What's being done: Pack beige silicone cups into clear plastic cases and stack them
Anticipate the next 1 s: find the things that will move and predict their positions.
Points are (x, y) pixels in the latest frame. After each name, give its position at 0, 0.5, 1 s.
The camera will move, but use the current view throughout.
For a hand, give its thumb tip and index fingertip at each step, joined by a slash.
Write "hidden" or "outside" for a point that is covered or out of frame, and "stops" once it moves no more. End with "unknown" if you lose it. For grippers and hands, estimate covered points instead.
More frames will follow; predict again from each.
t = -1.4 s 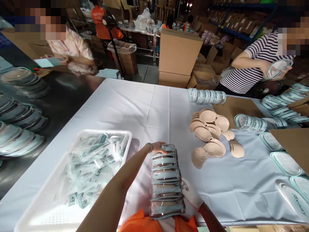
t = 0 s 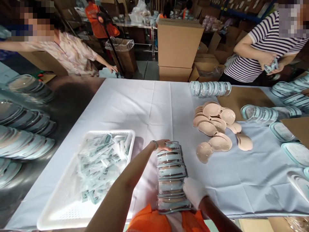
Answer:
left hand: (171, 152)/(172, 145) (172, 178)/(169, 154) (166, 217)/(166, 199)
right hand: (180, 187)/(182, 188) (185, 190)/(181, 189) (187, 201)/(189, 203)

